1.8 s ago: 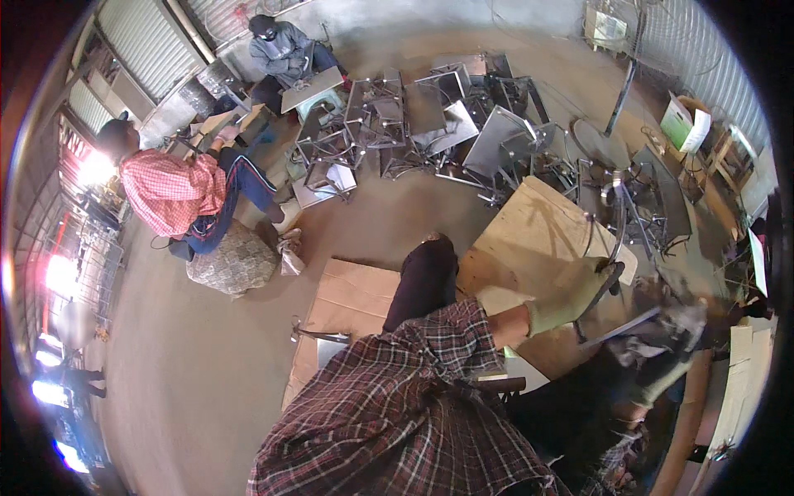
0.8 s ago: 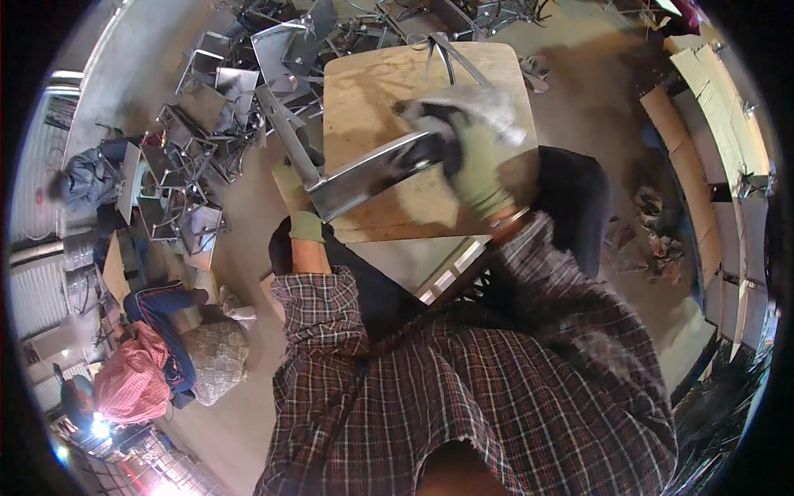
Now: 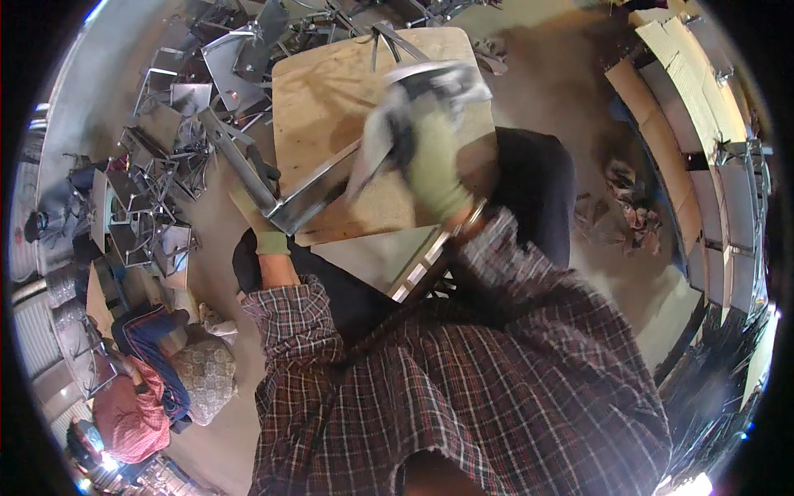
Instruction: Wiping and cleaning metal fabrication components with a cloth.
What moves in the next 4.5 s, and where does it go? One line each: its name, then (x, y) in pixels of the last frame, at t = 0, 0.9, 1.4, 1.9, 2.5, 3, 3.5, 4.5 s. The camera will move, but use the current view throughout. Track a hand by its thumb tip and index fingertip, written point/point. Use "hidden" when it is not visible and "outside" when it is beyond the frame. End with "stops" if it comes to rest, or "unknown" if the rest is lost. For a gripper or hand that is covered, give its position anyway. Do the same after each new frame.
grey wiping cloth: (416, 109) (221, 192) (253, 202) (292, 287) (412, 35) (424, 53) (493, 110) (411, 129)
metal shelf with ornate brackets: (325, 184) (381, 193) (399, 167) (379, 192) (394, 184) (387, 168) (362, 125) (348, 162)
left hand: (254, 162)/(263, 158) (294, 170)/(287, 151) (295, 182)/(288, 166) (281, 162)/(284, 153) (262, 165)/(271, 155) (266, 166)/(272, 158) (262, 154)/(275, 141) (268, 195)/(283, 183)
right hand: (396, 131)/(398, 110) (251, 187)/(217, 164) (279, 220)/(236, 212) (342, 299)/(303, 294) (425, 26)/(418, 14) (423, 41)/(419, 34) (495, 90)/(497, 93) (435, 125)/(440, 106)

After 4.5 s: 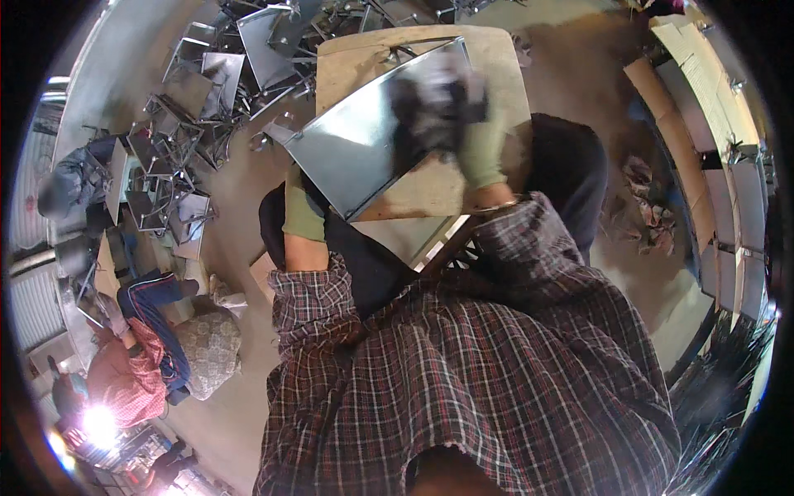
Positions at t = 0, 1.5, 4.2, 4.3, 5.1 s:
grey wiping cloth: (437, 99) (383, 127) (311, 191) (355, 111) (398, 83)
metal shelf with ornate brackets: (372, 134) (357, 134) (369, 116) (347, 143) (342, 138)
left hand: (292, 161)/(307, 151) (311, 174)/(321, 160) (303, 166)/(312, 158) stops
right hand: (459, 96)/(464, 80) (396, 140)/(397, 126) (357, 124)/(353, 117) (376, 111)/(370, 105) (356, 142)/(355, 119)

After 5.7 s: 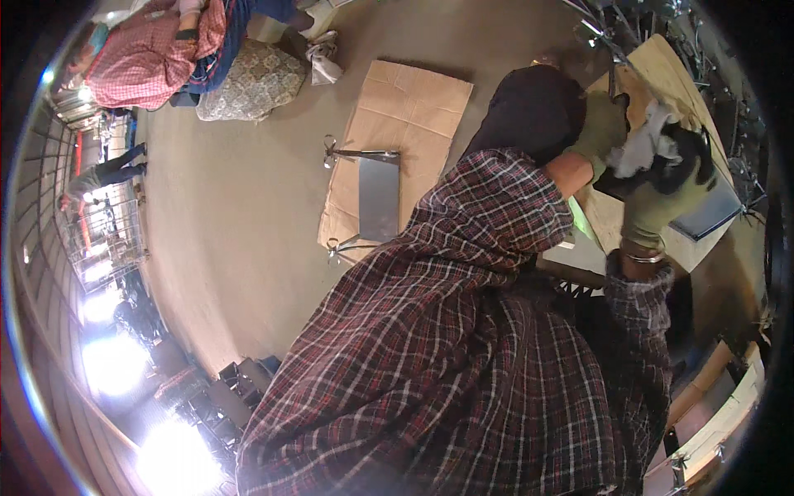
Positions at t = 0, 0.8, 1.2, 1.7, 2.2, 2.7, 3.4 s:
grey wiping cloth: (645, 143) (641, 167) (720, 222) (697, 227) (693, 233) (681, 239) (688, 262)
metal shelf with ornate brackets: (695, 208) (662, 173) (636, 152) (633, 149) (630, 146) (641, 143) (655, 219)
left hand: (627, 105)/(624, 102) (592, 110)/(589, 100) (600, 105)/(599, 92) (594, 105)/(595, 96) (591, 99)/(593, 93) (607, 99)/(610, 94) (641, 94)/(631, 89)
right hand: (651, 158)/(670, 138) (635, 175)/(658, 157) (701, 220)/(714, 210) (689, 226)/(699, 223) (683, 233)/(697, 229) (669, 233)/(691, 235) (688, 257)/(701, 257)

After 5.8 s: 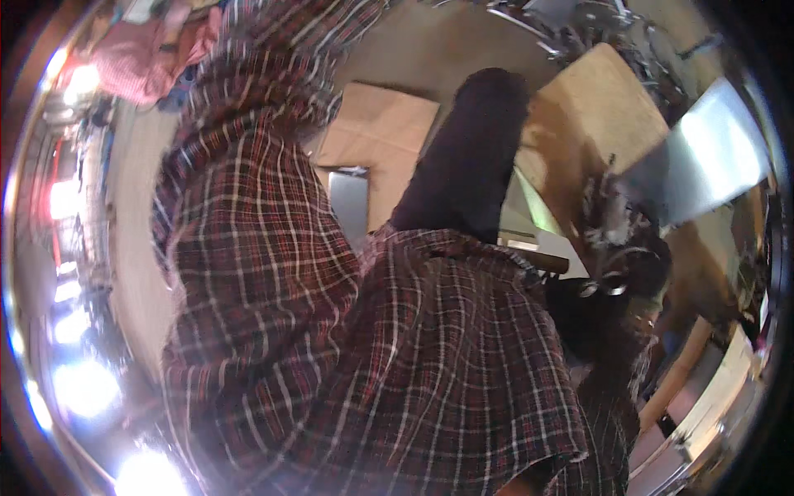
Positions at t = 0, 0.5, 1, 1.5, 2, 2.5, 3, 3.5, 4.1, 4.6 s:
metal shelf with ornate brackets: (701, 159) (717, 212) (721, 200) (713, 200) (721, 258) (728, 263) (729, 272) (724, 241) (688, 201) (671, 204)
metal shelf with ornate brackets: (349, 205) (349, 205) (311, 228) (298, 231) (271, 55) outside (603, 96) (575, 68) (593, 72) (581, 89)
left hand: outside (296, 239)/(303, 235) (334, 176)/(330, 175) (312, 191)/(316, 199) (236, 51)/(241, 46) outside (583, 191)/(584, 183) (569, 187)/(580, 186) (583, 193)/(590, 192) (596, 95)/(587, 80)
right hand: (641, 244)/(652, 240) (663, 242)/(672, 253) (627, 222)/(641, 228) (601, 202)/(601, 200) (659, 282)/(660, 266) (656, 276)/(658, 265) (660, 309)/(663, 295) (688, 335)/(691, 316) (640, 282)/(652, 276) (650, 283)/(648, 277)

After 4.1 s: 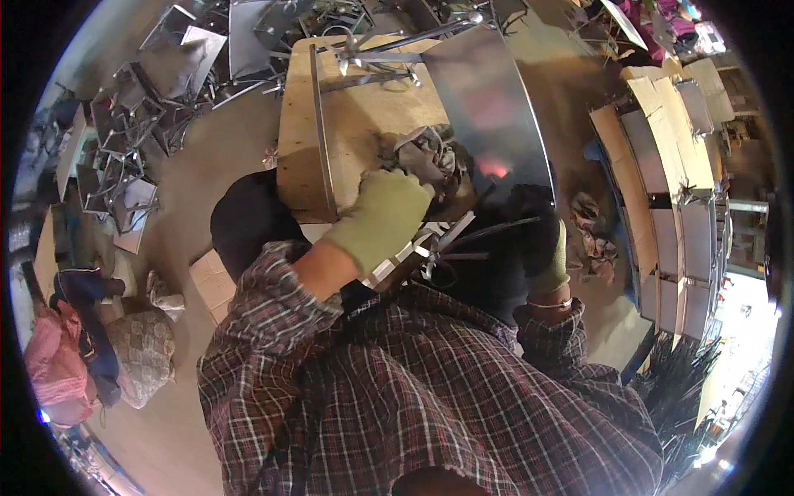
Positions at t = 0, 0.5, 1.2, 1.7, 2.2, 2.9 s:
metal shelf with ornate brackets: (494, 112) (482, 138) (478, 135) (481, 127) (446, 71) (382, 67)
metal shelf with ornate brackets: (326, 134) (335, 141) (322, 143) (288, 139) (278, 132) (300, 152)
left hand: (414, 211)/(419, 200) (351, 126)/(336, 117) (332, 133)/(329, 126) (297, 122)/(295, 120) (288, 130)/(281, 119) (235, 135)/(240, 128)
right hand: (517, 213)/(522, 197) (523, 213)/(518, 206) (511, 210)/(497, 205) (513, 209)/(509, 201) (491, 151)/(474, 150) (450, 104)/(438, 110)

